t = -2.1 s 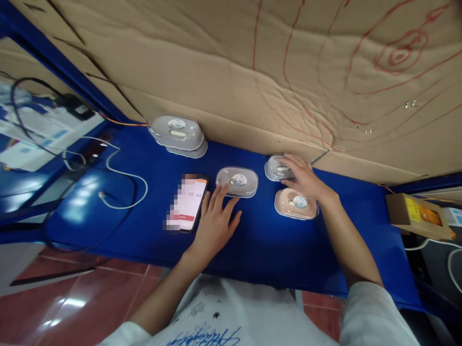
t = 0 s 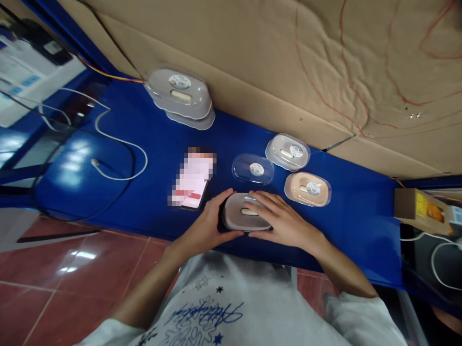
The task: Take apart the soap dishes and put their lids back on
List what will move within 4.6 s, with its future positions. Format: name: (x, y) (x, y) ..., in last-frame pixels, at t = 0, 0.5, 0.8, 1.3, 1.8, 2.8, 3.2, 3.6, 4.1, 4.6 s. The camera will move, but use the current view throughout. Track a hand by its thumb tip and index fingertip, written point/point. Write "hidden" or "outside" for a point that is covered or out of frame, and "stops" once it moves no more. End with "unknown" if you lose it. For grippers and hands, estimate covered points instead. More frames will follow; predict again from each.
grey slotted soap dish body: (248, 212) (248, 195) (252, 175) stops
cream soap dish tray: (248, 211) (238, 229) (243, 223) (244, 208) stops
grey slotted soap dish body: (287, 154) (287, 154) (287, 154) (284, 153) (271, 207) (273, 207) (296, 187) (291, 181) (286, 178) (286, 178)
cream soap dish tray: hidden hidden hidden hidden (270, 206) (273, 211) (285, 226) (291, 223) (292, 213) (296, 211)
clear soap dish lid with sticker: (309, 188) (309, 188) (309, 188) (309, 188) (309, 188) (309, 188) (309, 188) (309, 188) (336, 185) (342, 188)
peach slotted soap dish body: (308, 190) (308, 190) (308, 190) (308, 190) (308, 190) (308, 190) (308, 190) (308, 190) (333, 186) (326, 193)
left hand: (239, 232)/(231, 190) (222, 240)/(233, 218) (229, 234)/(237, 220) (252, 234)/(245, 198) (260, 219)/(253, 184) (269, 230)/(256, 186) (279, 248)/(286, 211) (278, 235)/(283, 204) (280, 225)/(291, 219) (302, 233)/(311, 208)
right hand: (252, 235)/(242, 204) (250, 212)/(245, 193) (268, 183)/(267, 161) (280, 171)/(291, 139) (280, 175)/(282, 144) (281, 234)/(279, 193) (296, 204)/(298, 181) (298, 195)/(299, 168) (328, 201)/(336, 174) (330, 202)/(345, 174)

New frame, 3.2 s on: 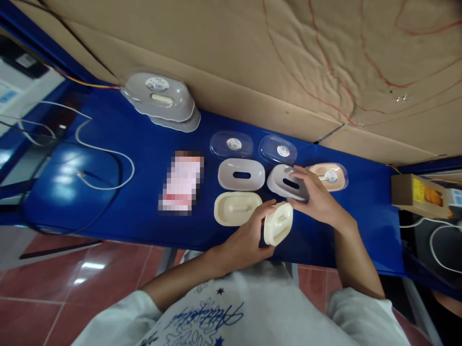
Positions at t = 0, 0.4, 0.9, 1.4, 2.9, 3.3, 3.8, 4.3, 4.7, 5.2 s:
cream soap dish tray: (238, 209) (238, 209) (238, 209) (238, 209) (238, 209) (238, 209) (238, 209) (240, 209) (234, 218) (221, 213)
grey slotted soap dish body: (288, 183) (282, 177) (278, 174) stops
cream soap dish tray: (278, 223) (285, 219) (287, 209) (290, 206) stops
clear soap dish lid with sticker: (329, 177) (329, 177) (328, 177) (333, 180) (321, 158) stops
peach slotted soap dish body: (327, 178) (327, 178) (324, 179) (317, 186) (301, 205) (318, 185) (319, 190) stops
cream soap dish tray: hidden hidden hidden (314, 186) (291, 217) (288, 220) (328, 224) (336, 240) (328, 234) (323, 232)
left hand: (274, 246)/(277, 208) (273, 232)/(276, 201) (275, 222)/(286, 215) (295, 228)/(302, 203) (297, 235)/(279, 190) (292, 246)/(279, 200) (270, 235)/(282, 224) (237, 228)/(237, 202) (233, 237)/(219, 208) (217, 225)/(225, 203)
right hand: (289, 200)/(289, 176) (291, 191)/(289, 163) (323, 194)/(329, 166) (325, 195)/(338, 165) (312, 217)/(306, 194) (305, 210)/(310, 183) (318, 237)/(324, 216) (326, 250)/(331, 230) (314, 240)/(325, 216) (237, 239)/(225, 205)

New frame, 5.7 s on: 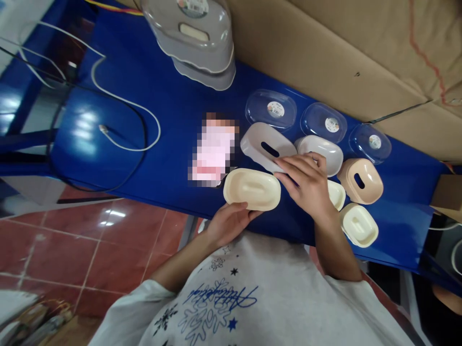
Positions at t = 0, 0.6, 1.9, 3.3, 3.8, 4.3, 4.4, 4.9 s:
clear soap dish lid with sticker: (271, 110) (271, 110) (276, 186) (277, 198) (294, 217) (298, 215) (298, 215) (298, 211)
grey slotted soap dish body: (269, 149) (258, 177) (275, 185) (274, 190) (290, 202) (296, 198) stops
cream soap dish tray: (252, 189) (260, 177) hidden hidden hidden hidden hidden hidden
left hand: (250, 202)/(256, 180) (257, 191)/(256, 167) (255, 198)/(273, 177) (262, 216)/(272, 181) (247, 211)/(269, 184) (260, 199)/(275, 183) (260, 194)/(275, 187) (261, 193)/(280, 188)
right hand: (277, 177)/(270, 161) (277, 204)/(263, 198) (273, 211)/(289, 170) (278, 221)/(295, 199) (317, 222)/(324, 180) (313, 230)/(335, 203) (313, 231)/(332, 207) (297, 229)/(313, 209)

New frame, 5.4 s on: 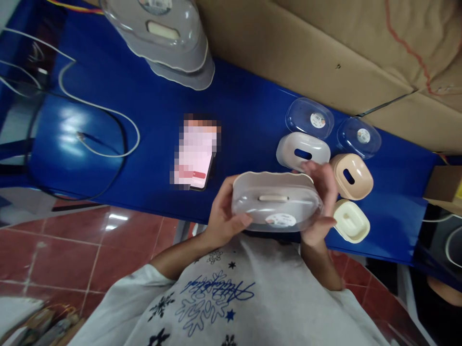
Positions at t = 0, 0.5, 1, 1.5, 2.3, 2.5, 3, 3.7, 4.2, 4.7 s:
clear soap dish lid with sticker: (276, 209) (261, 165) (270, 110) (282, 109) (272, 109) stops
grey slotted soap dish body: (274, 194) (274, 175) (269, 117) (282, 114) (271, 113) stops
clear soap dish lid with sticker: (310, 119) (310, 119) (310, 119) (310, 119) (310, 119) (310, 119) (310, 119) (310, 119) (295, 158) (278, 198)
grey slotted soap dish body: (303, 153) (303, 153) (303, 153) (305, 154) (275, 174) (275, 174) (296, 168) (260, 197) (262, 200) (276, 194)
cream soap dish tray: (324, 195) (324, 195) (324, 195) (324, 195) (299, 221) (272, 235) (250, 215) (271, 203) (273, 205) hidden
left hand: (253, 219)/(247, 178) (246, 170)/(264, 181) (248, 125)/(232, 123) (259, 140)/(238, 115) (249, 201)/(242, 178) (214, 198)/(239, 203) (212, 187)/(242, 192) (249, 192)/(254, 183) (245, 183)/(254, 186) (278, 219)/(283, 181)
right hand: (320, 215)/(306, 165) (315, 198)/(309, 155) (289, 187)/(293, 166) (286, 188)/(287, 169) (269, 228)/(267, 220) (245, 246)/(240, 235) (297, 196)/(293, 185) (296, 164)/(302, 135) (285, 176)/(299, 142) (270, 216)/(269, 200)

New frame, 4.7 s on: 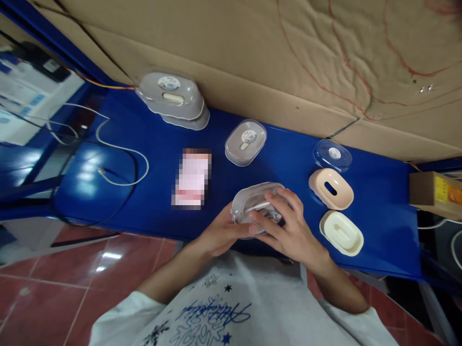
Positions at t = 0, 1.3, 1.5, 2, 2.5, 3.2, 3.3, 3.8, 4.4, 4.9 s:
clear soap dish lid with sticker: (261, 210) (262, 253) (270, 210) (271, 177) (271, 152) stops
grey slotted soap dish body: (256, 205) (258, 245) (268, 208) (271, 181) (270, 155) stops
peach slotted soap dish body: (331, 188) (331, 188) (331, 188) (331, 188) (331, 188) (284, 199) (291, 198) (311, 181) (311, 181) (297, 182)
cream soap dish tray: (341, 233) (341, 233) (341, 233) (341, 233) (341, 233) (341, 227) (339, 233) (272, 207) (255, 213) (257, 202)
left hand: (257, 224)/(264, 194) (263, 226)/(254, 198) (263, 223)/(253, 193) (267, 206)/(258, 180) (255, 194)/(248, 172) (262, 216)/(264, 203) (272, 223)/(272, 203) (246, 214)/(246, 196) (237, 192)/(252, 197) (238, 186)/(253, 188)
right hand: (258, 229)/(252, 211) (273, 246)/(265, 247) (290, 209)/(306, 178) (284, 194)/(297, 172) (280, 202)/(283, 177) (318, 228)/(320, 219) (314, 234)/(313, 227) (268, 232)/(264, 219) (265, 238)/(250, 240) (294, 198)/(292, 183)

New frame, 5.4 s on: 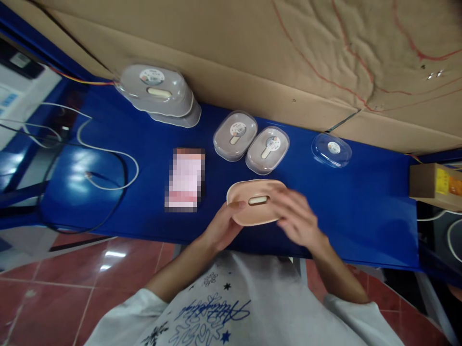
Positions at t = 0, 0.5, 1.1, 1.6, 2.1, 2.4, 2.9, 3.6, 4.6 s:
clear soap dish lid with sticker: (331, 150) (331, 150) (318, 159) (298, 181) (299, 194) (263, 214) (273, 216) (253, 213) (254, 217)
peach slotted soap dish body: (257, 202) (262, 208) (256, 207) (255, 208) (255, 206) (259, 210) (268, 212) (250, 208) (246, 210)
left hand: (248, 201)/(256, 185) (256, 216)/(253, 194) (247, 197)/(253, 192) (247, 198)/(252, 193) (246, 196)/(253, 192) (258, 218)/(263, 192) (261, 235)/(268, 196) (241, 220)/(250, 192) (247, 249)/(242, 195)
right hand: (279, 212)/(270, 193) (273, 202)/(269, 181) (298, 175)/(311, 153) (290, 193)/(310, 169) (287, 212)/(303, 180) (254, 235)/(275, 197) (259, 239)/(267, 208) (252, 236)/(269, 205) (254, 231)/(270, 210)

